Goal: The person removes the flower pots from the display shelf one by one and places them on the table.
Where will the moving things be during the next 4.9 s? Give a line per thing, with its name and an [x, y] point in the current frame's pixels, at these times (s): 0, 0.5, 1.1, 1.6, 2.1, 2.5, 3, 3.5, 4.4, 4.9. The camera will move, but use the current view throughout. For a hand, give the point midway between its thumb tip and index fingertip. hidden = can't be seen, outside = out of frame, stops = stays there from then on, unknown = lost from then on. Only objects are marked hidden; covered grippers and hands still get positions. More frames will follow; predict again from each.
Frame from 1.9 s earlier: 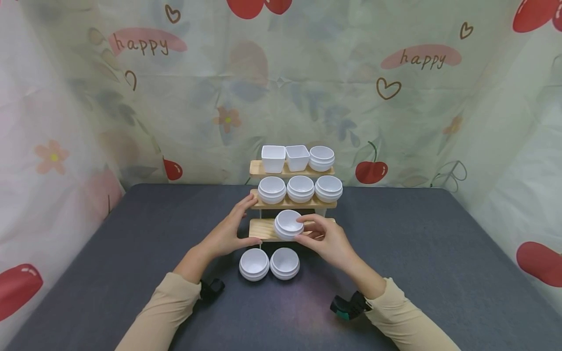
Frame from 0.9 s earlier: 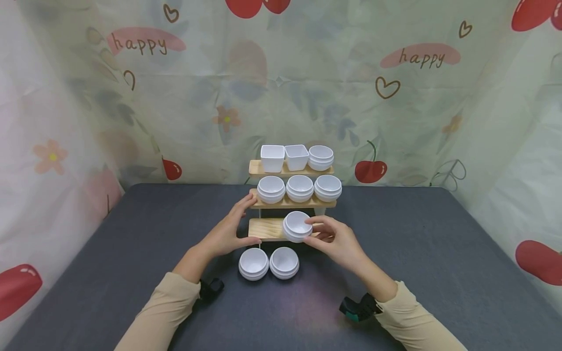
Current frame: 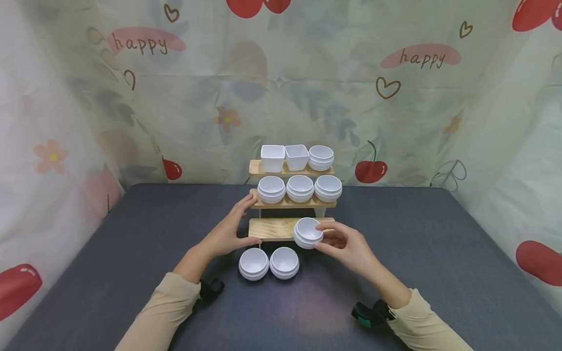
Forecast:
round white flower pot: [308, 233] [310, 237] [313, 240] [313, 244] [314, 247] [315, 250] [315, 255] [315, 259] stops
right hand: [314, 235] [316, 238] [320, 242] [321, 245] [321, 248] [322, 251] [322, 254] [321, 258] stops

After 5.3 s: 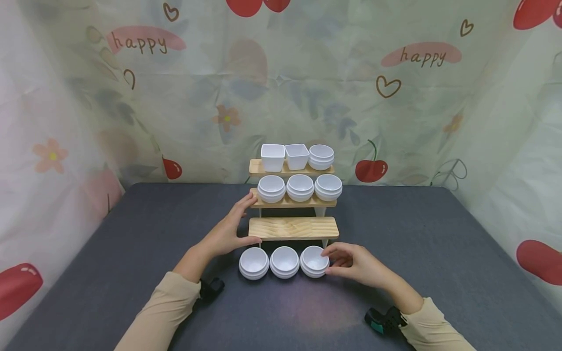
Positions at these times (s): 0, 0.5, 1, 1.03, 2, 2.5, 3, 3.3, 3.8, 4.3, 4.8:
right hand: [322, 260] [324, 254] [329, 235] [329, 234] [340, 193] [333, 189] [331, 189] [332, 189] stops

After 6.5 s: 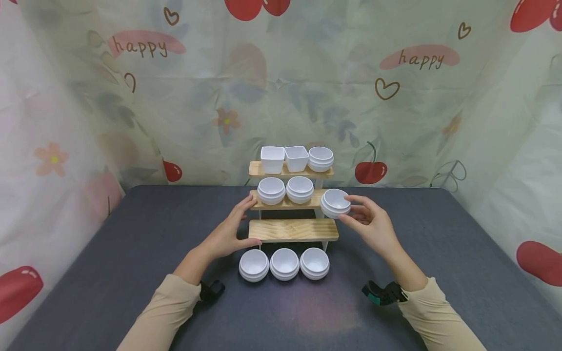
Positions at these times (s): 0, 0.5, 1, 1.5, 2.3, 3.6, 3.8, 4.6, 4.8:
round white flower pot: [335, 204] [337, 206] [338, 211] [339, 216] [341, 224] [344, 232] [344, 234] [347, 240] [347, 242]
right hand: [340, 206] [341, 209] [342, 213] [344, 218] [347, 226] [350, 233] [351, 234] [354, 240] [355, 242]

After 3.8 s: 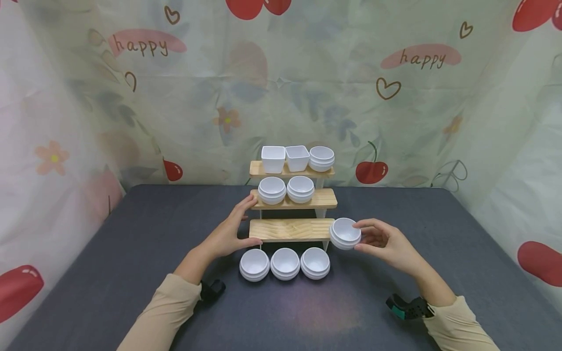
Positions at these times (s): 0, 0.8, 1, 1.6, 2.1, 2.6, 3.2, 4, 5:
round white flower pot: [345, 234] [347, 240] [347, 242] [348, 246] [348, 250] [348, 254] [348, 258] [347, 261] [346, 262]
right hand: [352, 234] [355, 240] [356, 242] [356, 245] [356, 249] [355, 252] [355, 256] [353, 259] [352, 260]

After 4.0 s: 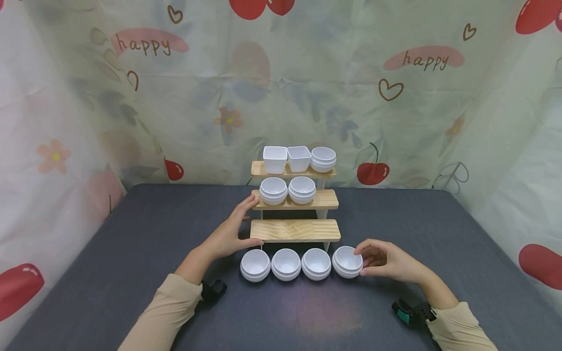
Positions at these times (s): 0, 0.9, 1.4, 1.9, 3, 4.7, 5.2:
right hand: [354, 260] [353, 262] [353, 262] [353, 262] [358, 255] [329, 205] [318, 196]

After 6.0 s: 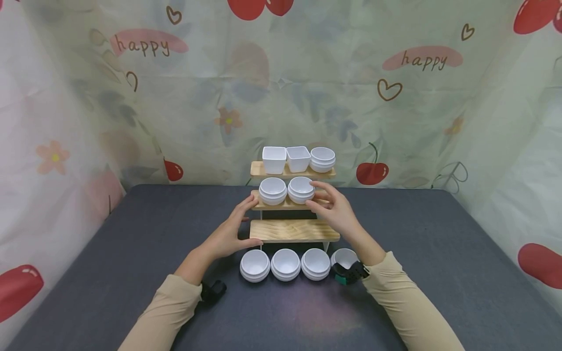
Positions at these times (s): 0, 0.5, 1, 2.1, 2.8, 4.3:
round white flower pot: [301, 190] [301, 190] [302, 191] [306, 194] [311, 195] [326, 202]
right hand: [308, 192] [307, 192] [307, 193] [312, 196] [316, 197] [331, 204]

